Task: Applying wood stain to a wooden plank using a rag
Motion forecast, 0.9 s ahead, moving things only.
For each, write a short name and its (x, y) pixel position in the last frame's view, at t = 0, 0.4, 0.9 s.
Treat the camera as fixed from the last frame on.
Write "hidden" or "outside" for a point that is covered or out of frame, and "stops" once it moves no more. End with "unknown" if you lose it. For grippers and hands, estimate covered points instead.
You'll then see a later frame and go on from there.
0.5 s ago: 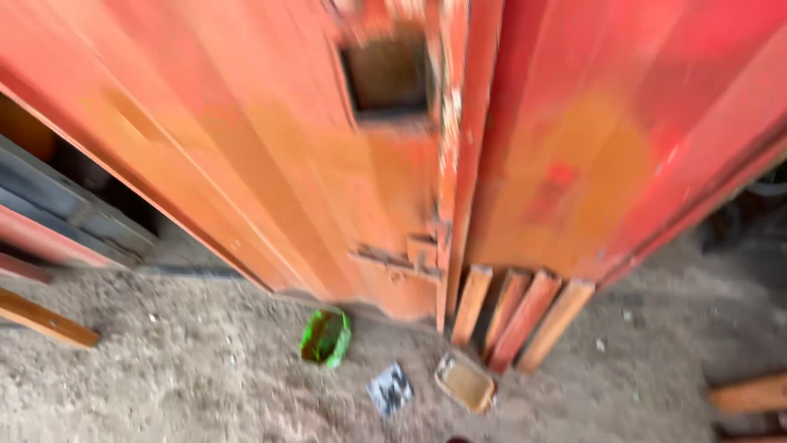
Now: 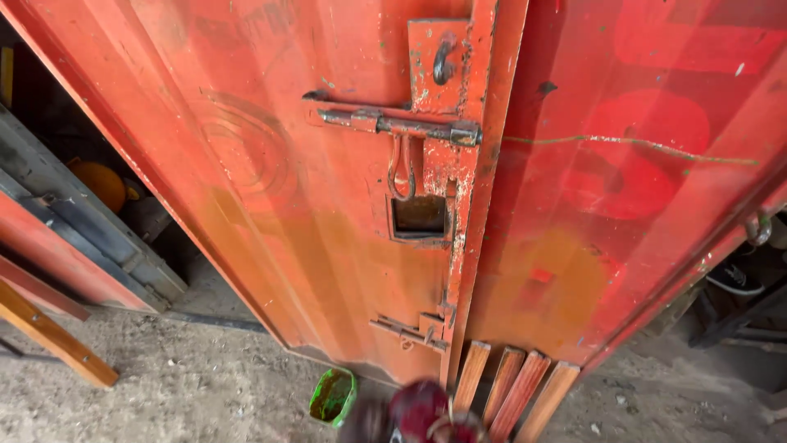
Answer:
dark red rag bundle: hidden (412, 303) (421, 241)

